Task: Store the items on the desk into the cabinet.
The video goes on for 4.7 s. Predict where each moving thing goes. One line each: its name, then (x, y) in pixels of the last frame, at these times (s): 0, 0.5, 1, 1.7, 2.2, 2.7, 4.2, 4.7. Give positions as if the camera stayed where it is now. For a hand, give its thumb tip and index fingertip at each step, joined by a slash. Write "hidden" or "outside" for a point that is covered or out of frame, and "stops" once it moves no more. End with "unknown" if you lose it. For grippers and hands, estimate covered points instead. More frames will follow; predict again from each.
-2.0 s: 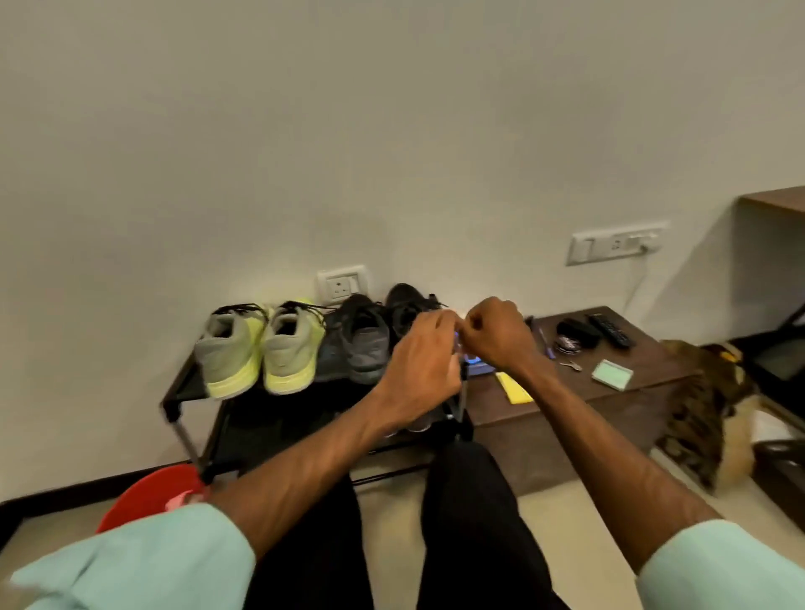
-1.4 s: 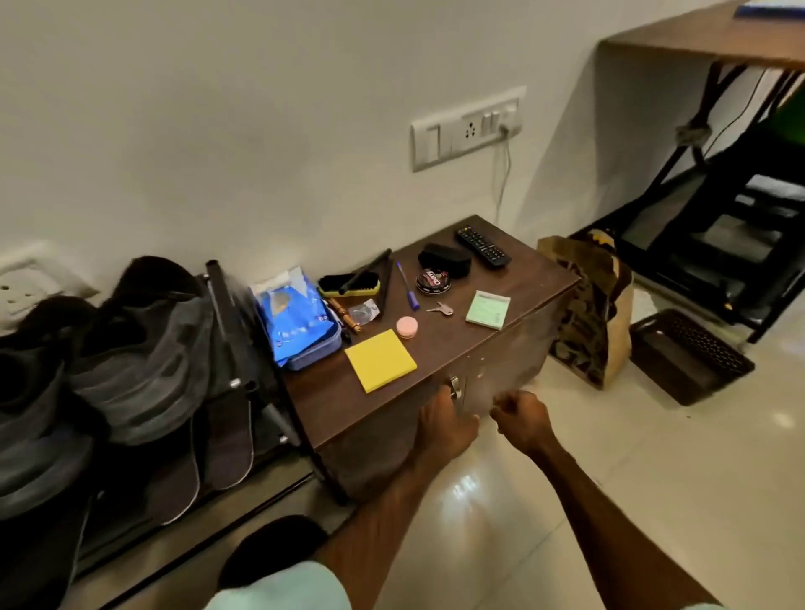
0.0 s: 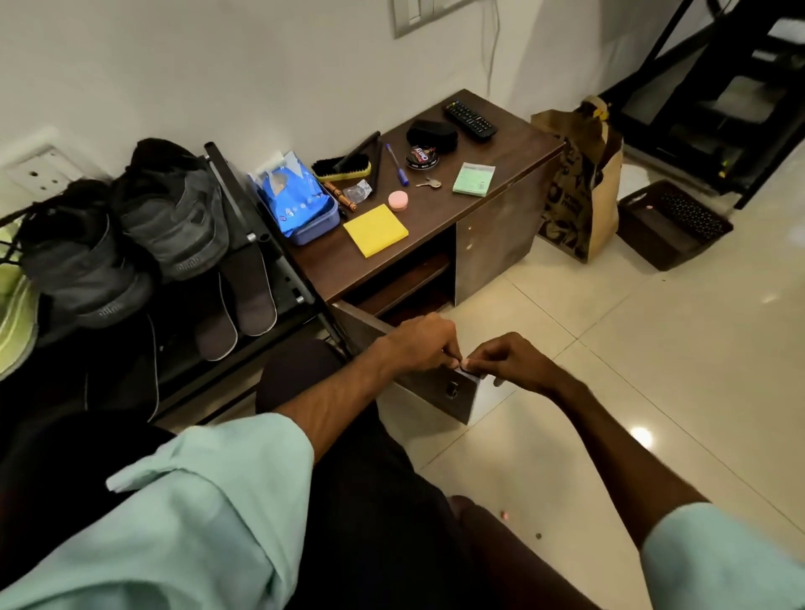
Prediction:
left cabinet door: (402, 367) (379, 379) (391, 386) stops
right cabinet door: (503, 230) (503, 230) (537, 230) (614, 222) stops
yellow sticky note pad: (376, 230) (376, 230) (376, 230) (376, 230) (382, 228) (429, 256) (375, 301) (373, 297)
green sticky note pad: (474, 179) (474, 179) (474, 179) (474, 179) (474, 177) (489, 235) (406, 281) (406, 278)
left hand: (457, 362)/(456, 360) (411, 405)/(411, 399) (431, 291)/(434, 296) (444, 246)/(447, 242) (384, 239)/(348, 214) (417, 250)/(403, 253) (390, 321)/(398, 312) (412, 293)/(410, 298)
right hand: (467, 363)/(466, 370) (447, 283)/(437, 257) (508, 292)/(499, 270) (549, 235)/(563, 215) (466, 184)/(503, 186) (489, 254)/(493, 249) (416, 288)/(424, 289) (430, 263)/(430, 273)

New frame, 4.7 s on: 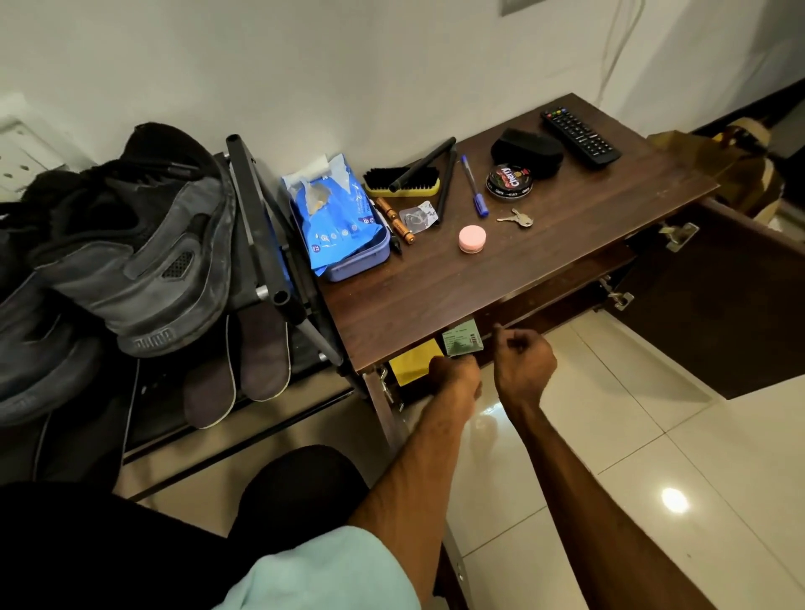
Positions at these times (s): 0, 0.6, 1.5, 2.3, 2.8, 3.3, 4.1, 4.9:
small round pink container: (472, 238) (465, 237) (573, 315) (516, 311) hidden hidden (500, 311) (500, 311)
silver keys: (516, 219) (516, 219) hidden (484, 319) hidden hidden hidden hidden
blue pen: (473, 186) (473, 186) (473, 186) (473, 186) (473, 186) (473, 186) (483, 208) (609, 299)
thin black stick: (445, 186) (445, 186) (445, 186) (445, 186) (445, 186) (445, 186) (450, 169) (589, 287)
left hand: (469, 361)/(464, 363) (437, 239)/(443, 252) (533, 244)/(535, 249) (481, 312)/(470, 317) unknown
right hand: (499, 327)/(497, 339) (447, 244)/(459, 226) (564, 307)/(574, 299) (520, 326)/(522, 316) unknown

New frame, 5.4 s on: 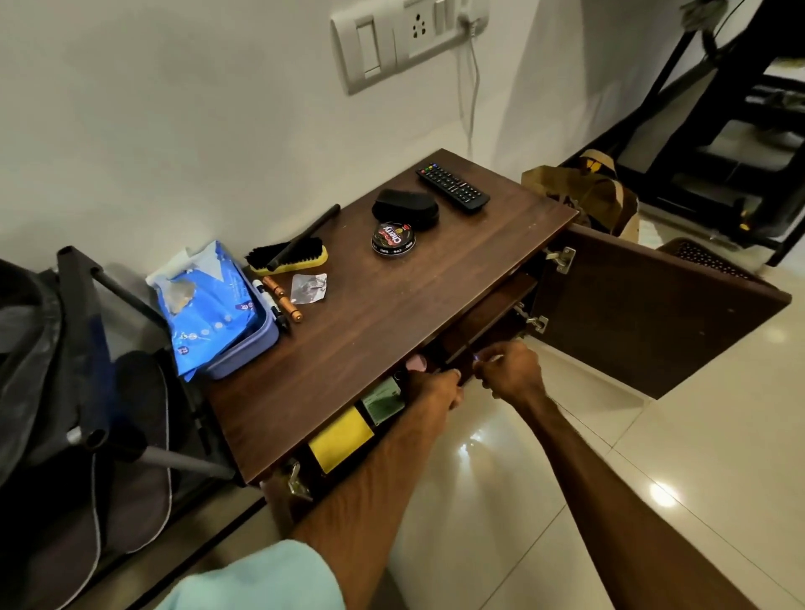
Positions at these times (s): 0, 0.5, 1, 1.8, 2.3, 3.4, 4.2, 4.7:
blue pen: (477, 361) (462, 354) (447, 348) (447, 348) (447, 348) hidden hidden hidden
round shoe polish tin: (394, 238) (394, 238) (394, 238) (390, 238) (408, 246) (472, 338) (473, 328) (464, 328)
black oblong case: (405, 208) (405, 208) (405, 208) (397, 205) (434, 224) (505, 315) (494, 314) (495, 317)
right hand: (477, 363)/(476, 360) (455, 359)/(461, 347) (464, 363)/(465, 354) (411, 217)/(409, 193) (432, 244)/(444, 214) (500, 332)/(520, 308) (496, 332)/(498, 296) (501, 335)/(501, 302)

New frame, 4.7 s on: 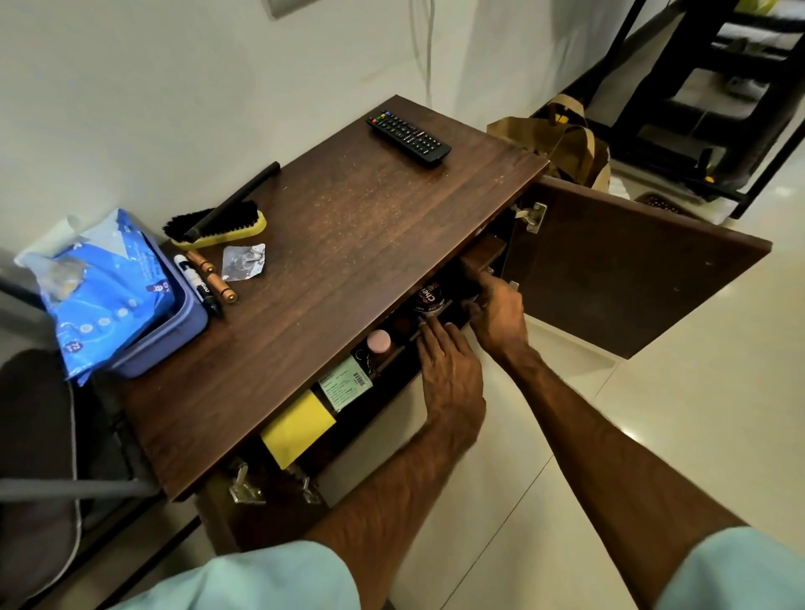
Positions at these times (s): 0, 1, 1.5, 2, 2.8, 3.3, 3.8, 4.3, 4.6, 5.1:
black oblong case: (463, 284) (453, 282) (444, 282) (449, 283) hidden hidden hidden hidden hidden hidden
black remote control: (409, 137) (409, 137) (409, 137) (409, 137) (430, 160) (557, 291) (481, 261) (471, 267) stops
left hand: (477, 392)/(446, 326) (431, 357)/(424, 325) (430, 359)/(425, 334) (455, 337)/(451, 315) (428, 240)/(421, 228) (468, 307)/(469, 263) (451, 296)/(455, 251) (450, 305)/(452, 271) (360, 311)/(352, 282) (195, 363)/(173, 319)
right hand: (469, 304)/(469, 268) (460, 307)/(457, 278) (432, 304)/(439, 291) (467, 309)/(459, 306) (438, 175)/(442, 155) (567, 323)/(583, 291) (491, 281)/(496, 247) (499, 300)/(494, 264) (394, 276)/(373, 260) (188, 320)/(196, 272)

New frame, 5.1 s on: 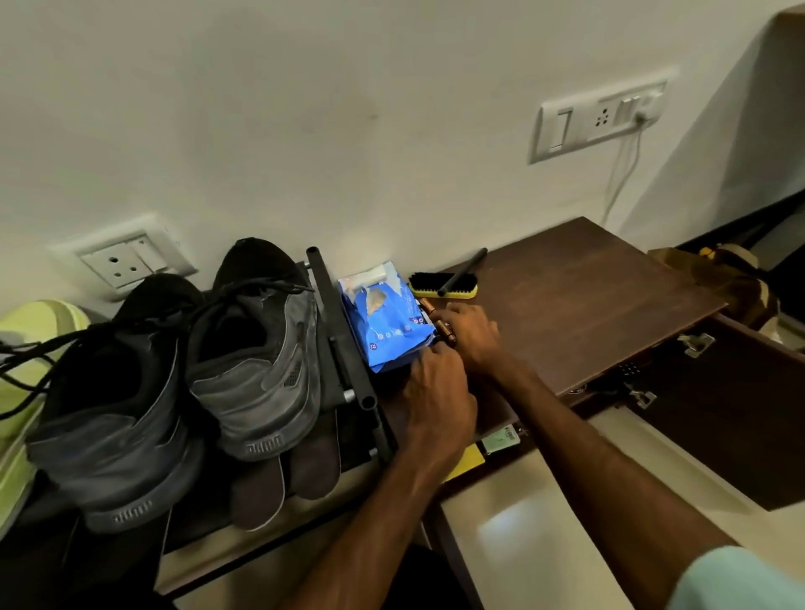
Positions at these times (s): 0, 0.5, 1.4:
white marker with black cap: (429, 323) (442, 337) (531, 356)
left hand: (456, 382)/(447, 349) (457, 374)/(449, 345) (453, 333)/(436, 312)
right hand: (428, 348)/(433, 316) (444, 355)/(440, 340) (549, 371)/(544, 361)

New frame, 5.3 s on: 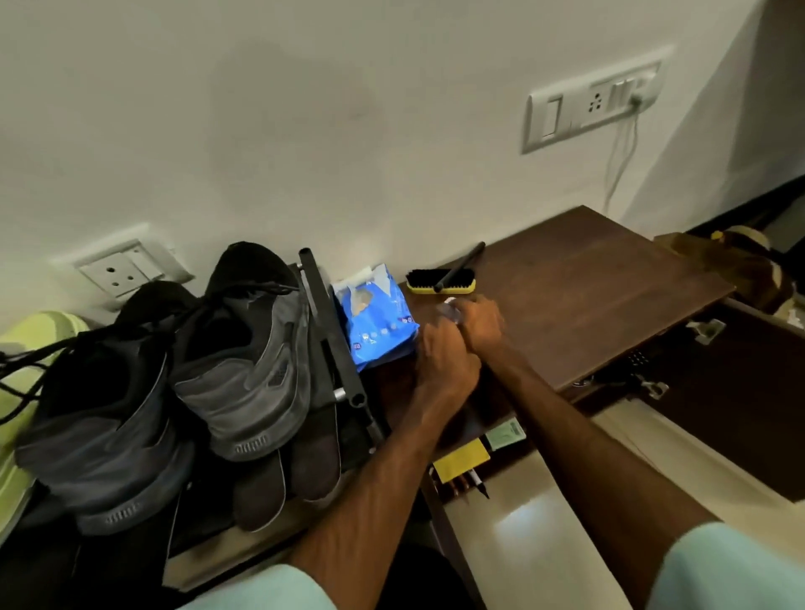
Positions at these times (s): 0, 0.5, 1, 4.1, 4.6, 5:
black tube: (459, 267) (459, 267) (469, 263) hidden (540, 457) (540, 457)
small silver foil packet: (449, 309) (484, 353) (487, 363) (490, 466) stops
yellow shoe brush with black bristles: (440, 282) (440, 282) (437, 283) (518, 454) stops
right hand: (443, 314)/(452, 309) (497, 352)/(497, 338) (452, 298)/(448, 261) unknown

